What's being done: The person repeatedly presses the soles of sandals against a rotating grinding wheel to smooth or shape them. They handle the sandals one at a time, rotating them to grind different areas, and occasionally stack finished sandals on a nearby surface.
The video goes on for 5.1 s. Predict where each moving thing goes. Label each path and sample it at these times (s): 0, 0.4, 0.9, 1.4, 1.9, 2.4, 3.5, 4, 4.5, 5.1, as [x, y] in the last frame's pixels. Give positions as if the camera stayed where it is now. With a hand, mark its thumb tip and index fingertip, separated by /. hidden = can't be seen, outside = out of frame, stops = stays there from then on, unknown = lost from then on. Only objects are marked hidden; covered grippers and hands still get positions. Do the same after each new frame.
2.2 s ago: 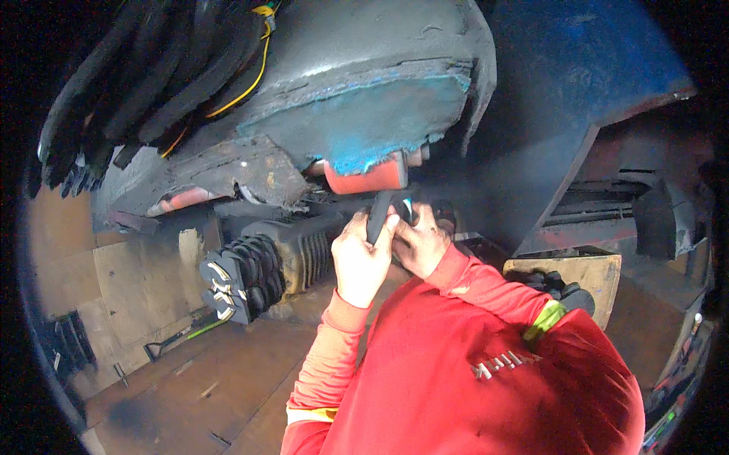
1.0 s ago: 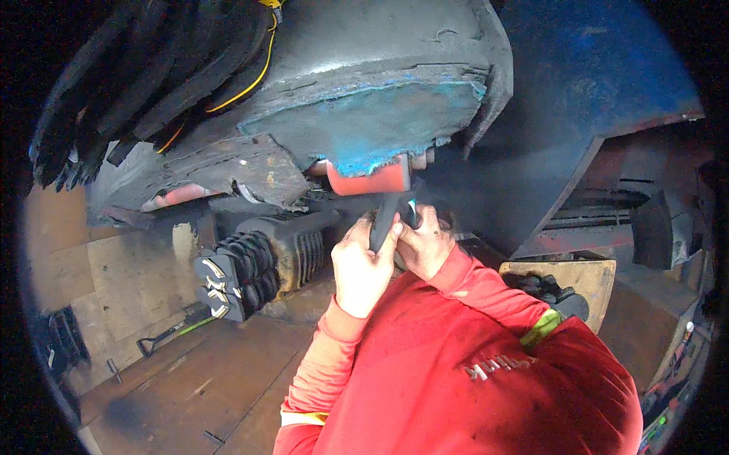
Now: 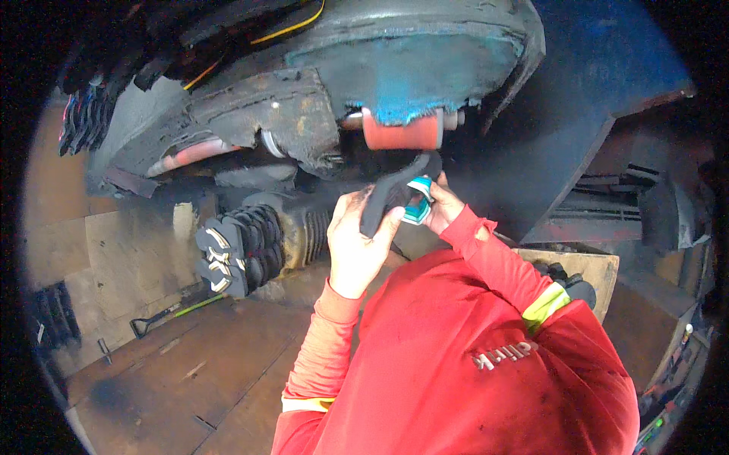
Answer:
black sandal with teal straps: [399, 191] [404, 184] [409, 187] [406, 185] [406, 184] [402, 184] [399, 206] [403, 210] [397, 199] [404, 224]
left hand: [397, 211]/[378, 189] [411, 176]/[397, 163] [416, 178]/[403, 174] [405, 189]/[393, 182] [408, 182]/[395, 174] [405, 188]/[394, 180] [395, 237]/[378, 216] [391, 253]/[372, 228] [391, 229]/[376, 208] [390, 278]/[373, 249]
right hand: [428, 178]/[419, 168] [420, 181]/[401, 177] [431, 184]/[409, 182] [432, 176]/[410, 175] [426, 178]/[406, 179] [424, 174]/[401, 175] [426, 172]/[403, 176] [431, 174]/[410, 175] [423, 162]/[403, 172] [425, 169]/[409, 165]

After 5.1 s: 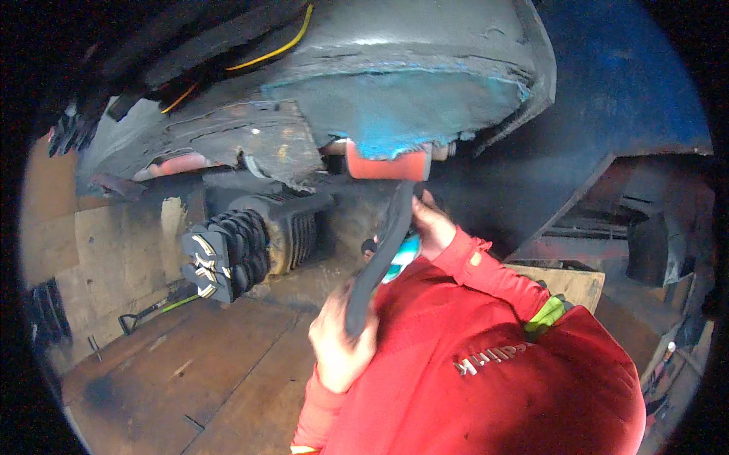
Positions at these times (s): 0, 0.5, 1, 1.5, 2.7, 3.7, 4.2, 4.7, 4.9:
black sandal with teal straps: [386, 253] [388, 251] [392, 240] [390, 241] [392, 234] [413, 238] [401, 236] [422, 234] [422, 241]
left hand: [369, 308]/[353, 281] [366, 315]/[354, 294] [367, 304]/[358, 268] [408, 257]/[380, 204] [404, 239]/[382, 199] [418, 241]/[397, 200] [398, 225]/[386, 196] [413, 212]/[409, 183] [412, 222]/[403, 188]
right hand: [412, 195]/[396, 187] [407, 198]/[404, 176] [415, 186]/[402, 181] [401, 207]/[398, 180] [401, 201]/[388, 184] [417, 199]/[406, 182] [405, 200]/[394, 189] [422, 183]/[407, 180] [420, 190]/[407, 184]

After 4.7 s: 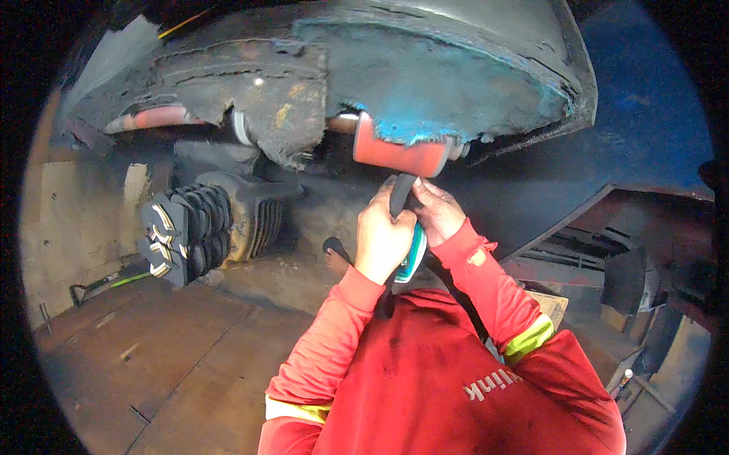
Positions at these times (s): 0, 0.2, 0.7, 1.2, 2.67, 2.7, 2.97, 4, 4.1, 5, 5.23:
black sandal with teal straps: [408, 237] [409, 244] [378, 240] [384, 241] [390, 245] [391, 247] [390, 250] [372, 214] [377, 207] [390, 205] [397, 202]
left hand: [403, 212]/[403, 181] [401, 222]/[397, 184] [377, 239]/[369, 192] [405, 204]/[398, 180] [385, 205]/[383, 190] [385, 207]/[383, 191] [377, 229]/[376, 211] [390, 199]/[362, 203] [396, 195]/[372, 197] [404, 190]/[389, 187] [397, 213]/[389, 188]
right hand: [416, 183]/[400, 177] [415, 189]/[402, 180] [387, 209]/[377, 183] [403, 177]/[379, 176] [403, 185]/[377, 185] [401, 189]/[378, 185] [373, 252]/[379, 193] [351, 250]/[367, 201] [356, 250]/[368, 204] [376, 236]/[387, 193] [371, 239]/[396, 190]

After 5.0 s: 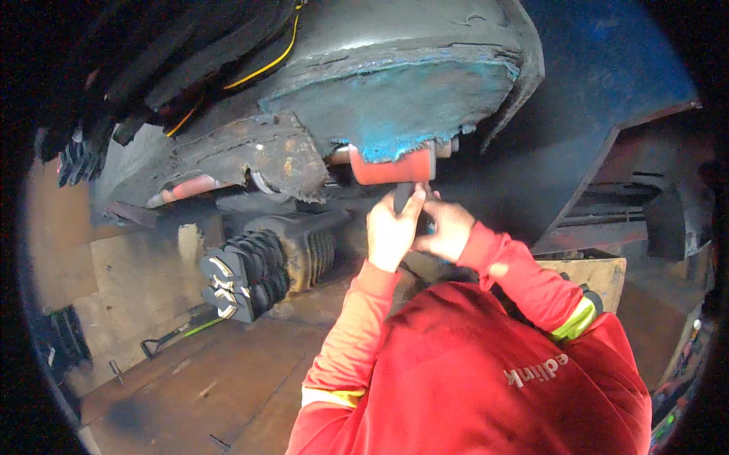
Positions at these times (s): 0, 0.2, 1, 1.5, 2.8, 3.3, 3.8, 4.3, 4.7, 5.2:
black sandal with teal straps: [412, 212] [417, 208] [412, 209] [417, 210] [430, 207] [265, 334] hidden hidden hidden hidden
left hand: [420, 195]/[409, 195] [417, 218]/[405, 197] [426, 199]/[403, 209] [423, 208]/[405, 215] [425, 208]/[410, 205] [208, 330]/[196, 311] unknown
right hand: [406, 243]/[409, 202] [406, 246]/[413, 197] [405, 250]/[405, 204] [414, 251]/[407, 209] [415, 245]/[417, 203] [422, 304]/[419, 283] [419, 314]/[415, 300] [592, 289]/[606, 287] [570, 296]/[579, 301] [568, 323]/[578, 330]

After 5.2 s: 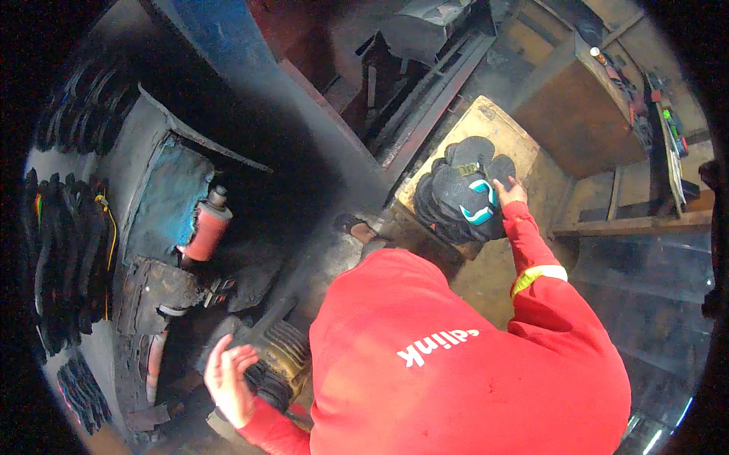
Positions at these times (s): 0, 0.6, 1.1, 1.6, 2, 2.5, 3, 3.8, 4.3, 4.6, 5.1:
black sandal with teal straps: [467, 198] [470, 193] [323, 227] [283, 286] [265, 253] [255, 252] [260, 244] [254, 252] [258, 245] [260, 249] [266, 269]
left hand: [220, 356]/[220, 338] [299, 327]/[294, 312] [286, 278]/[273, 258] [258, 286]/[256, 279] [262, 254]/[246, 256] [244, 237]/[242, 249] [248, 237]/[248, 244] [242, 248]/[240, 257] [247, 237]/[248, 249] [254, 252]/[239, 258] [273, 284]/[236, 286]
right hand: [491, 182]/[508, 176] [496, 191]/[502, 187] [350, 235]/[334, 235] [306, 311]/[263, 270] [283, 270]/[256, 259] [280, 278]/[253, 257] [285, 270]/[252, 248] [281, 278]/[252, 264] [284, 268]/[253, 252] [284, 271]/[258, 262] [255, 230]/[247, 247]

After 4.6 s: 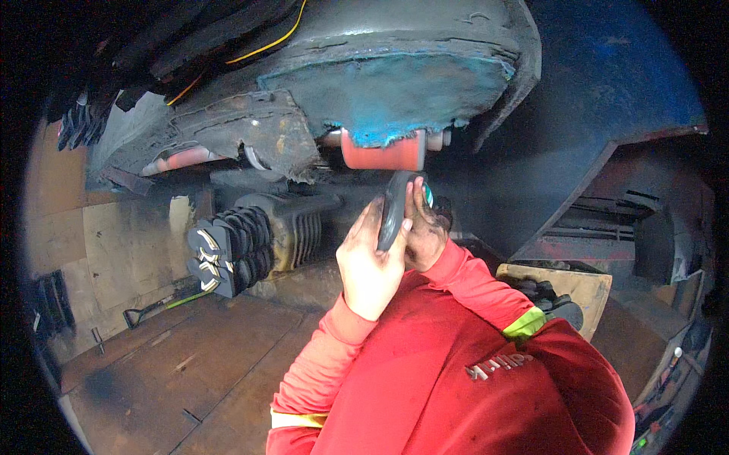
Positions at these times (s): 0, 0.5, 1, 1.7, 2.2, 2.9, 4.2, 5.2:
black sandal with teal straps: [400, 207] [383, 223] [392, 208] [395, 213] [394, 212] [387, 220] [386, 244] [393, 220]
left hand: [403, 222]/[383, 205] [384, 261]/[354, 227] [395, 227]/[382, 190] [399, 243]/[384, 193] [401, 248]/[385, 196] [388, 273]/[367, 211] [406, 212]/[406, 186] [402, 193]/[383, 208]
right hand: [390, 236]/[384, 210] [410, 179]/[382, 173] [409, 188]/[384, 193] [415, 184]/[392, 185] [412, 182]/[390, 180] [404, 192]/[410, 164] [391, 251]/[391, 186] [389, 261]/[379, 210]

